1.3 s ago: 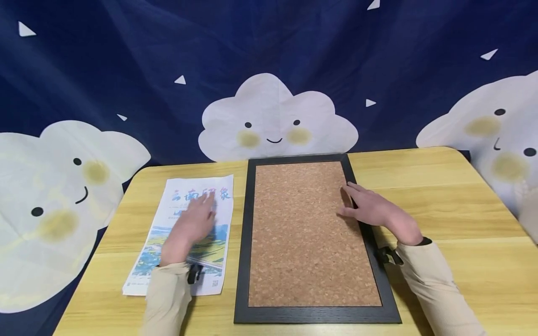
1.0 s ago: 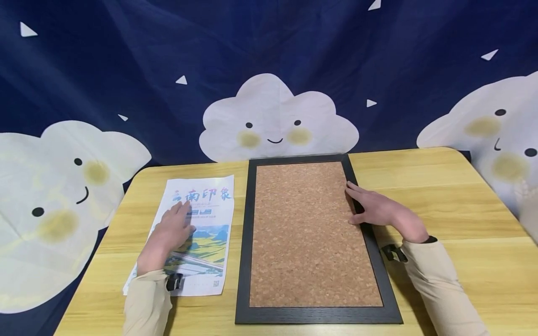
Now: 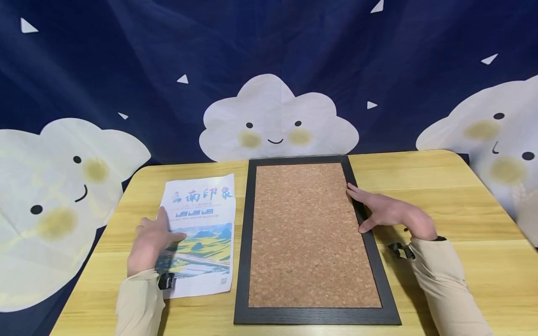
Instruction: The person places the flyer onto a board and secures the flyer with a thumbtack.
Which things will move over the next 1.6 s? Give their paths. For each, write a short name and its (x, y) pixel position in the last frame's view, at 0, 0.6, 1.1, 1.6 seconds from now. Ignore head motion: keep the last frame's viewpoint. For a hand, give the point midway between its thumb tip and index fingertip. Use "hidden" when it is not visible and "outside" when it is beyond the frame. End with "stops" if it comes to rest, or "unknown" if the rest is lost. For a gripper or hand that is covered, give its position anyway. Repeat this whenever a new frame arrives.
printed landscape flyer: (193, 233) (194, 232) (202, 203) (192, 183)
left hand: (168, 223) (155, 207) (156, 184) (130, 168)

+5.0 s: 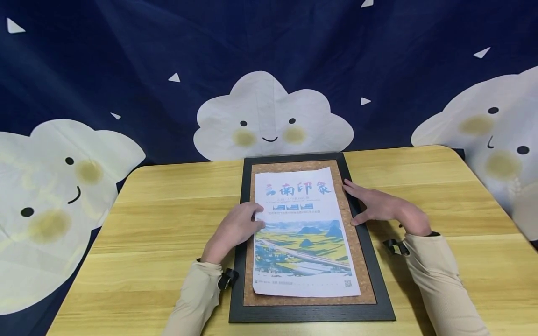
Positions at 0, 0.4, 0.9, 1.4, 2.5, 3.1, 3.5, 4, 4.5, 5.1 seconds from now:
small metal thumbtack: (400, 225) (400, 225) (400, 225) (400, 225) hidden hidden (385, 210) (382, 197) (384, 186) (374, 181)

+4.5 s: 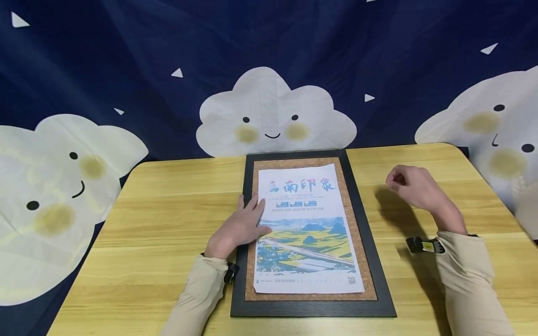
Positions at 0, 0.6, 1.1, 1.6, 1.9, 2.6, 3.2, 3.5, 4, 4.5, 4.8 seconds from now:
small metal thumbtack: (388, 184) (378, 179) (376, 180) (366, 175) (353, 172) (325, 169) (308, 173) (303, 175) stops
right hand: (389, 184) (380, 179) (379, 179) (368, 177) (355, 173) (326, 171) (309, 174) (305, 175) (303, 176) stops

